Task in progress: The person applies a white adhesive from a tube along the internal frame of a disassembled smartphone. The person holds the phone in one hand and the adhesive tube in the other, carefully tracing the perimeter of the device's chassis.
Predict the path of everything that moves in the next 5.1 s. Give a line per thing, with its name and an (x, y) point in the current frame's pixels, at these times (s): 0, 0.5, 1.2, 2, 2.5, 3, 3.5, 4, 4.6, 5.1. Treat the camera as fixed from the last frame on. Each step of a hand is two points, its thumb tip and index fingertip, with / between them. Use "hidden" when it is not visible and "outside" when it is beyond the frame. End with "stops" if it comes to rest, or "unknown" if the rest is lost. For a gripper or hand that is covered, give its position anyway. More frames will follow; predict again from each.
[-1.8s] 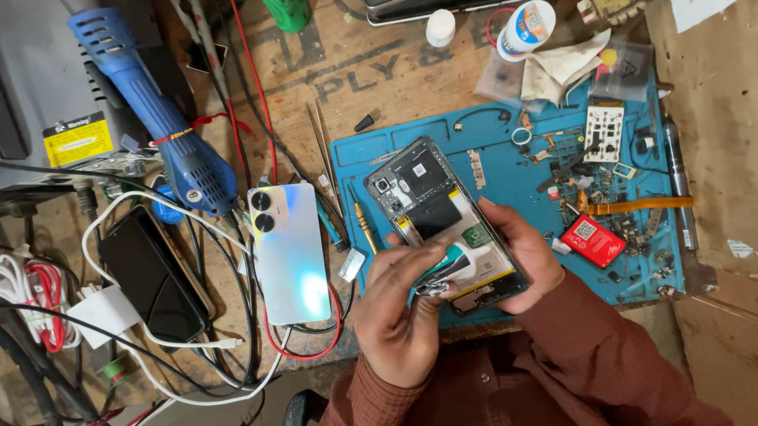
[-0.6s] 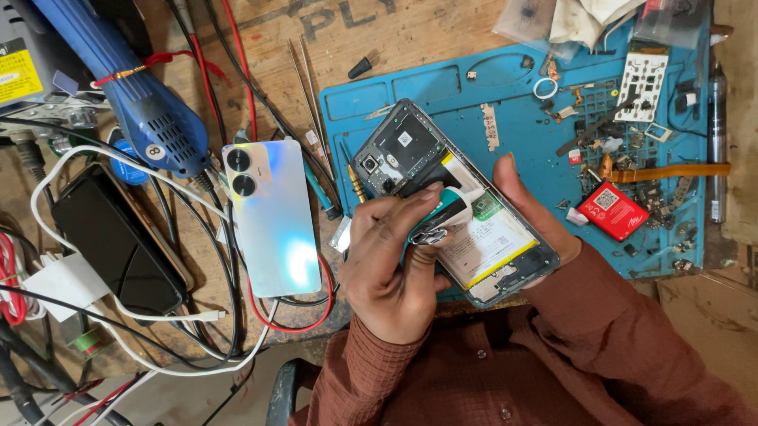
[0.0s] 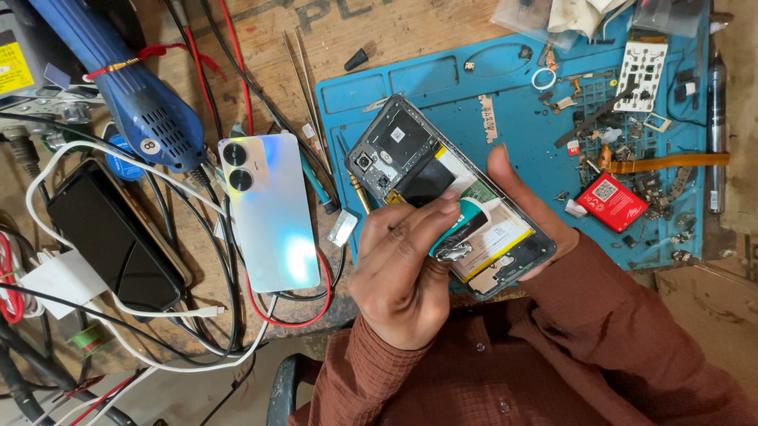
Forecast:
teal and white adhesive tube: (459, 231) (459, 229) (461, 231) (479, 244) (493, 251) (501, 255) (486, 246) (495, 255) (486, 251) (499, 258)
left hand: (442, 243)/(447, 206) (436, 244)/(445, 204) (438, 247)/(447, 205) (456, 255)/(468, 219) (462, 265)/(481, 227) (482, 263)/(491, 234) (455, 261)/(470, 221) (467, 263)/(480, 229) (460, 264)/(473, 226) (475, 266)/(489, 234)
right hand: (515, 171)/(469, 202) (491, 254)/(503, 164) (483, 255)/(495, 162) (489, 250)/(498, 164) (495, 234)/(494, 165) (501, 233)/(495, 167) (499, 221)/(480, 186) (515, 202)/(473, 181) (496, 246)/(496, 166) (493, 235)/(488, 166)

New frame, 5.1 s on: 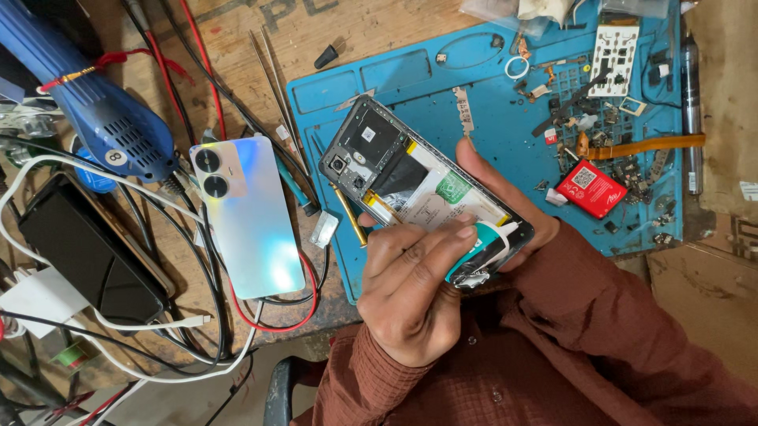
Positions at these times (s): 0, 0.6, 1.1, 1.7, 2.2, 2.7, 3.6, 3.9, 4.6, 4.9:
teal and white adhesive tube: (480, 254) (488, 262) (480, 254) (490, 264) (485, 269) (480, 271) (474, 280) (474, 286) (475, 291) (486, 287)
left hand: (457, 263)/(468, 231) (469, 268)/(479, 238) (455, 267)/(468, 229) (472, 271)/(478, 240) (458, 273)/(473, 246) (454, 274)/(468, 250) (433, 291)/(463, 257) (432, 294)/(461, 263) (434, 301)/(462, 267) (445, 292)/(471, 260)
right hand: (477, 229)/(468, 158) (485, 225)/(473, 160) (485, 226)/(470, 162) (490, 218)/(472, 165) (479, 234)/(471, 158) (476, 233)/(467, 162) (472, 219)/(442, 183) (470, 212)/(436, 187) (465, 192)/(419, 196) (486, 176)/(443, 205)

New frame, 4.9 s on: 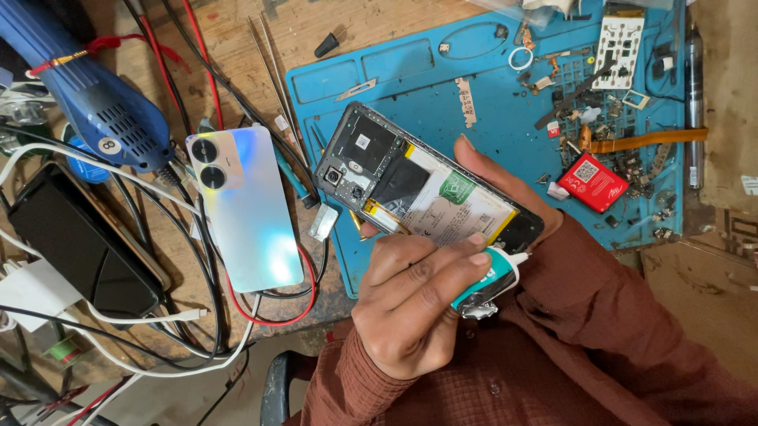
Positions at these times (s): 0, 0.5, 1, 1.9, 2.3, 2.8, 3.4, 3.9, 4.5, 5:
teal and white adhesive tube: (488, 282) (493, 263) (491, 264) (466, 284) (463, 288) (459, 294) (456, 300) (453, 304) (448, 308) (447, 310)
left hand: (446, 287)/(473, 255) (458, 272)/(482, 238) (464, 264)/(481, 240) (425, 291)/(457, 261) (425, 292)/(454, 263) (423, 298)/(452, 268) (419, 305)/(447, 275) (416, 309)/(444, 278) (418, 311)/(439, 282) (415, 311)/(440, 284)
right hand: (488, 167)/(443, 198) (497, 203)/(467, 159) (498, 193)/(459, 192) (470, 151)/(422, 200) (461, 151)/(411, 199) (467, 151)/(412, 194) (453, 139)/(375, 175) (452, 139)/(378, 173) (459, 139)/(380, 184) (453, 139)/(375, 172)

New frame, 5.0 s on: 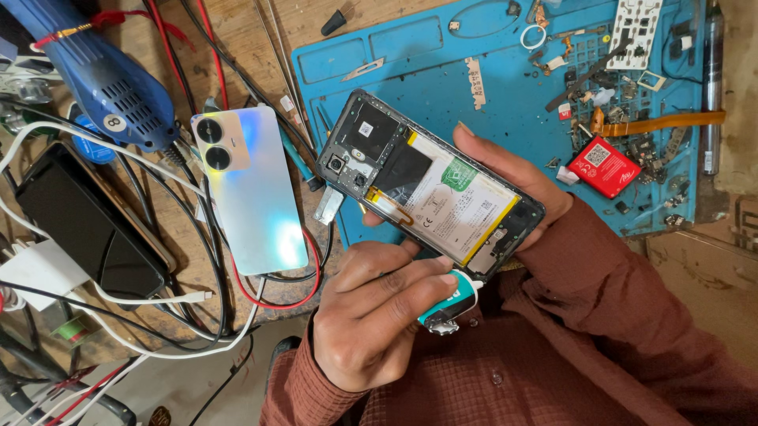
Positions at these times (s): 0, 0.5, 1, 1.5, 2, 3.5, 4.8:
disassembled smartphone with exposed battery: (431, 181) (430, 182) (429, 183) (437, 130) (446, 118) (442, 121) (442, 123)
teal and white adhesive tube: (450, 301) (452, 294) (462, 286) (368, 272) (391, 267) (396, 264) (397, 264)
left hand: (418, 301)/(443, 273) (415, 298)/(443, 267) (424, 287)/(454, 259) (380, 289)/(364, 250) (393, 276)/(374, 250) (389, 271)/(378, 246) (394, 270)/(382, 248)
right hand: (461, 126)/(381, 159) (459, 127)/(380, 163) (456, 131)/(382, 163) (501, 102)/(397, 111) (521, 99)/(406, 97) (515, 104)/(405, 103) (512, 104)/(405, 103)

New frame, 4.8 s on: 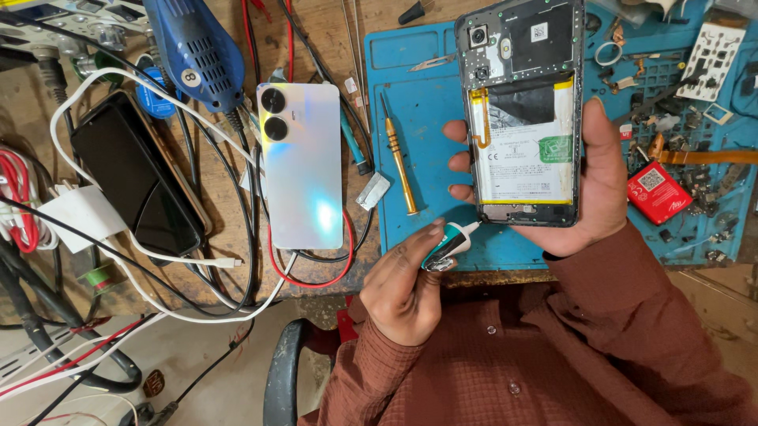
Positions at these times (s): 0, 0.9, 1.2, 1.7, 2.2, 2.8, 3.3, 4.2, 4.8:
disassembled smartphone with exposed battery: (522, 115) (511, 117) (512, 117) (514, 114) (514, 114) (511, 114) (509, 116) (508, 118) (505, 122)
teal and white adhesive tube: (447, 246) (442, 235) (439, 226) (443, 235) (447, 251) (436, 226) (435, 219) (439, 231) (428, 203)
left hand: (441, 252)/(436, 227) (431, 243)/(428, 216) (430, 235)/(426, 207) (431, 242)/(431, 217) (440, 258)/(435, 231) (428, 235)/(422, 207) (420, 231)/(421, 201) (423, 238)/(427, 211) (411, 213)/(413, 186)
right hand: (607, 101)/(483, 93) (594, 105)/(473, 103) (594, 106)/(474, 100) (596, 103)/(476, 101) (597, 100)/(474, 101) (594, 99)/(473, 100) (593, 103)/(472, 101) (590, 102)/(472, 102) (589, 108)/(468, 107)

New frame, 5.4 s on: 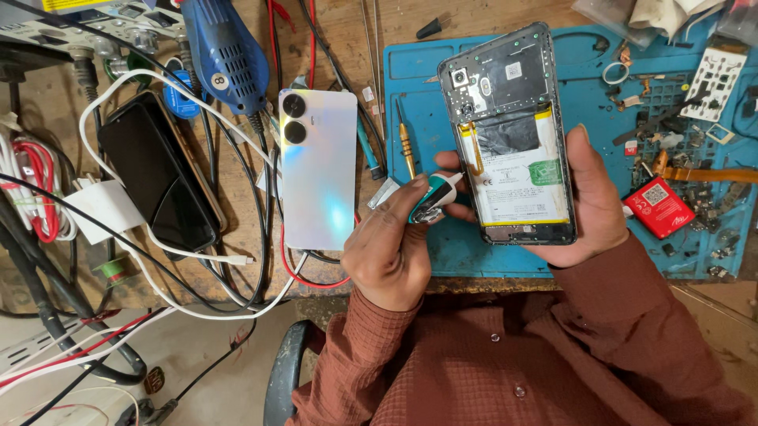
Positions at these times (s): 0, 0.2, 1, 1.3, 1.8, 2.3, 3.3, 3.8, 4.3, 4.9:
disassembled smartphone with exposed battery: (509, 137) (509, 136) (507, 138) (505, 146) (502, 144) (500, 145) (500, 152) (497, 155) (497, 156) (495, 162)
teal and white adhesive tube: (432, 199) (433, 204) (426, 192) (420, 186) (420, 192) (419, 192) (412, 186) (405, 181) (395, 171) (384, 160)
left hand: (414, 209)/(418, 182) (416, 214)/(419, 185) (410, 202)/(410, 175) (400, 198)/(404, 168) (399, 203)/(403, 173) (397, 201)/(400, 175) (388, 195)/(393, 165) (381, 189)/(384, 158) (374, 180)/(372, 149) (364, 175)/(359, 139)
right hand: (588, 127)/(478, 118) (589, 125)/(475, 119) (585, 128)/(477, 121) (581, 132)/(473, 133) (579, 131)/(471, 128) (577, 133)/(471, 132) (578, 134)/(462, 139) (574, 138)/(456, 140) stops

